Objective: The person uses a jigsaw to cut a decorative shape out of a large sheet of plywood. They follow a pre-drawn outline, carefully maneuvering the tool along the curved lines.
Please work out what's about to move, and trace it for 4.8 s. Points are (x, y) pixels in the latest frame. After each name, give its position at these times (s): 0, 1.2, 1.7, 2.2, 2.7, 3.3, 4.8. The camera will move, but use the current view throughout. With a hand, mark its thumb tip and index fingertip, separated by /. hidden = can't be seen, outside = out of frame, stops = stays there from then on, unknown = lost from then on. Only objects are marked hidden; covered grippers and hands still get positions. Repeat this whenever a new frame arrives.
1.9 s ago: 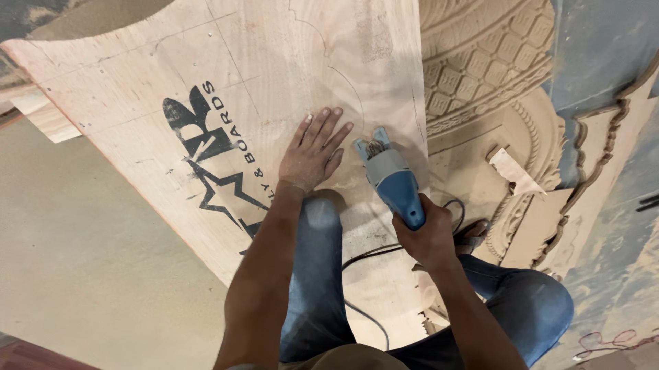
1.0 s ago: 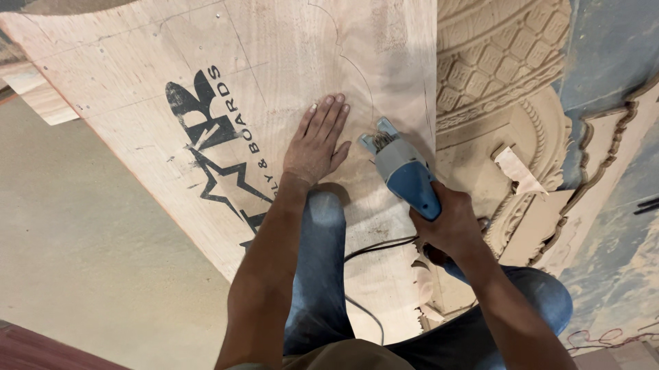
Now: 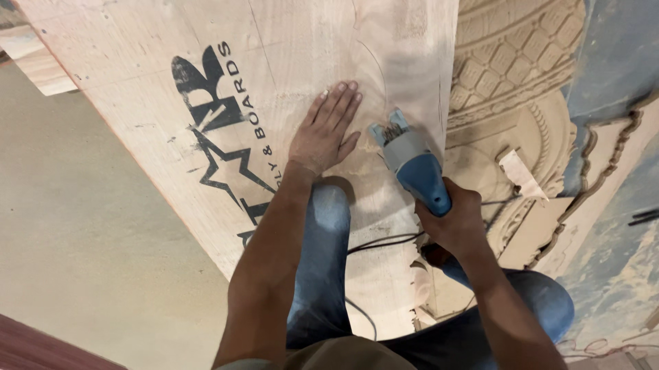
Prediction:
blue and grey corded jigsaw: (416, 168) (436, 152) (436, 150) (434, 145) (444, 133) (448, 132) (448, 129)
left hand: (357, 133)/(356, 91) (379, 124)/(379, 84) stops
right hand: (418, 201)/(426, 190) (436, 186)/(444, 182) (436, 185)/(443, 181) (431, 180)/(438, 178) (435, 170)/(441, 166) (436, 166)/(441, 162) (437, 162)/(442, 163)

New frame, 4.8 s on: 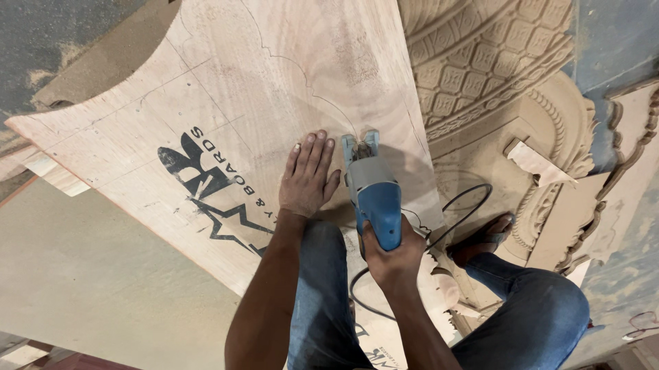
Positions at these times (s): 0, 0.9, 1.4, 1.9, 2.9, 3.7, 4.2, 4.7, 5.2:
blue and grey corded jigsaw: (376, 191) (376, 210) (375, 259) (361, 255) (357, 266) (559, 269) (564, 171) (554, 143) (429, 162)
left hand: (337, 171)/(329, 140) (338, 180)/(330, 148) (335, 208)/(326, 176) (326, 203)/(316, 171) (321, 198)/(308, 167) (325, 189)/(292, 190) (316, 175)/(283, 172) (320, 174)/(286, 170) (318, 179)/(285, 177)
right hand: (367, 224)/(374, 222) (368, 240)/(377, 232) (365, 274)/(377, 268) (353, 269)/(362, 262) (351, 278)/(354, 269) (552, 294)/(562, 279) (568, 192)/(573, 180) (588, 194)/(607, 170) (512, 188)/(449, 164)

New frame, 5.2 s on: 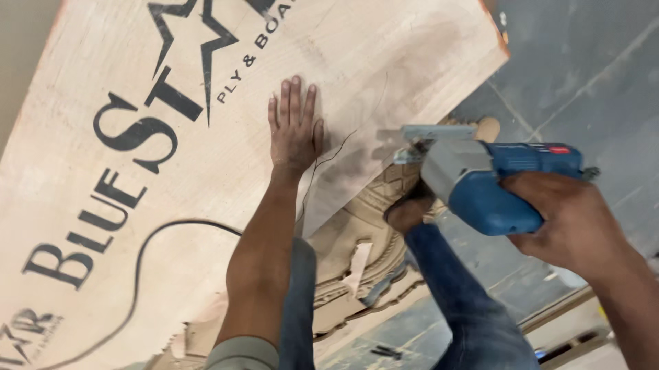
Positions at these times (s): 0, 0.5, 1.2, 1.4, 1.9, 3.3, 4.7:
blue and grey corded jigsaw: (484, 180) (429, 145) (414, 123) (401, 125) (398, 126) (399, 128) (394, 135)
left hand: (321, 120)/(312, 86) (321, 122)/(311, 90) (375, 149)/(347, 114) (374, 144)/(349, 110) (371, 150)/(349, 111) (363, 145)/(346, 110) (359, 149)/(346, 111)
right hand: (511, 230)/(505, 188) (458, 163)/(445, 147) (453, 137)/(438, 118) (441, 141)/(429, 121) (433, 143)/(429, 124) (424, 147)/(420, 123) (419, 152)/(413, 129)

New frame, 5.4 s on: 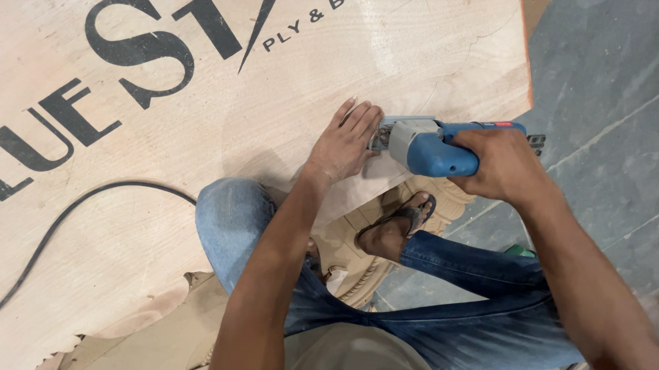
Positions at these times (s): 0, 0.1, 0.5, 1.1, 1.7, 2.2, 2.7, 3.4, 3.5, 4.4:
blue and grey corded jigsaw: (433, 145) (433, 145) (432, 148) (427, 149) (424, 153) (422, 153) (419, 154) (436, 147) (437, 146) (437, 137)
left hand: (378, 158)/(381, 111) (377, 157)/(381, 111) (376, 156)/(380, 110) (376, 156)/(381, 110) (370, 151)/(383, 110) (366, 151)/(385, 111) (362, 147)/(385, 110) (373, 158)/(384, 111) (375, 160)/(383, 112) (378, 164)/(374, 117)
right hand: (455, 174)/(455, 147) (453, 173)/(453, 146) (450, 175)/(454, 152) (444, 176)/(447, 150) (443, 181)/(447, 157) (440, 183)/(449, 163) (435, 182)/(444, 165) (459, 176)/(456, 146) (463, 174)/(460, 150) (477, 163)/(467, 140)

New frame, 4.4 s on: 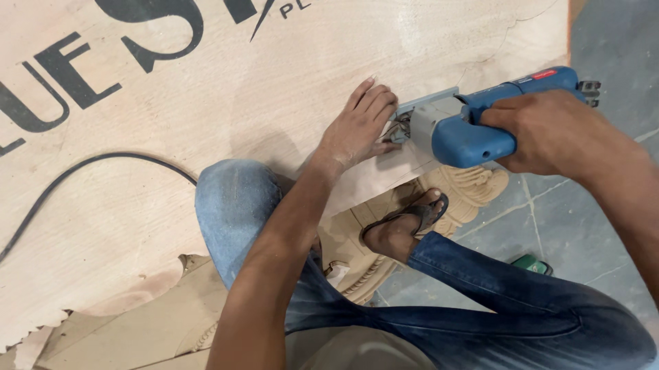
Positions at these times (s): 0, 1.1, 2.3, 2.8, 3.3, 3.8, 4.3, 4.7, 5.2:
blue and grey corded jigsaw: (463, 127) (469, 126) (510, 156) (388, 202) (366, 214) (377, 193) (380, 167) (367, 179) (385, 172)
left hand: (394, 154)/(394, 102) (395, 150)/(396, 102) (364, 89)/(377, 52) (356, 88)/(369, 49) (358, 89)/(368, 51) (357, 87)/(364, 51) (376, 110)/(371, 46) (371, 114)/(363, 53) (371, 114)/(363, 53)
right hand: (506, 158)/(497, 132) (494, 154)/(481, 125) (533, 214)/(540, 177) (370, 228)/(378, 222) (340, 244)/(347, 239) (352, 215)/(358, 214) (359, 181)/(362, 183) (346, 201)/(350, 200) (360, 197)/(363, 200)

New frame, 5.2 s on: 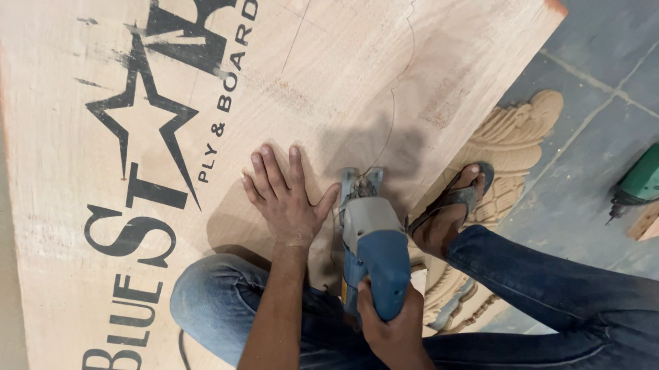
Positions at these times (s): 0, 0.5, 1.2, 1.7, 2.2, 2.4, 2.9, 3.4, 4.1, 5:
blue and grey corded jigsaw: (375, 243) (380, 236) (389, 232) (392, 229) (386, 228) (386, 228) (386, 226) (388, 228) (389, 225) (413, 204)
right hand: (360, 289)/(366, 285) (377, 286)/(384, 289) (392, 281)/(400, 281) (402, 283)/(404, 273) (398, 279)/(402, 269) (399, 278)/(400, 268) (399, 280)/(399, 264) (399, 279)/(405, 269) (400, 277)/(404, 264) (461, 251)/(450, 217)

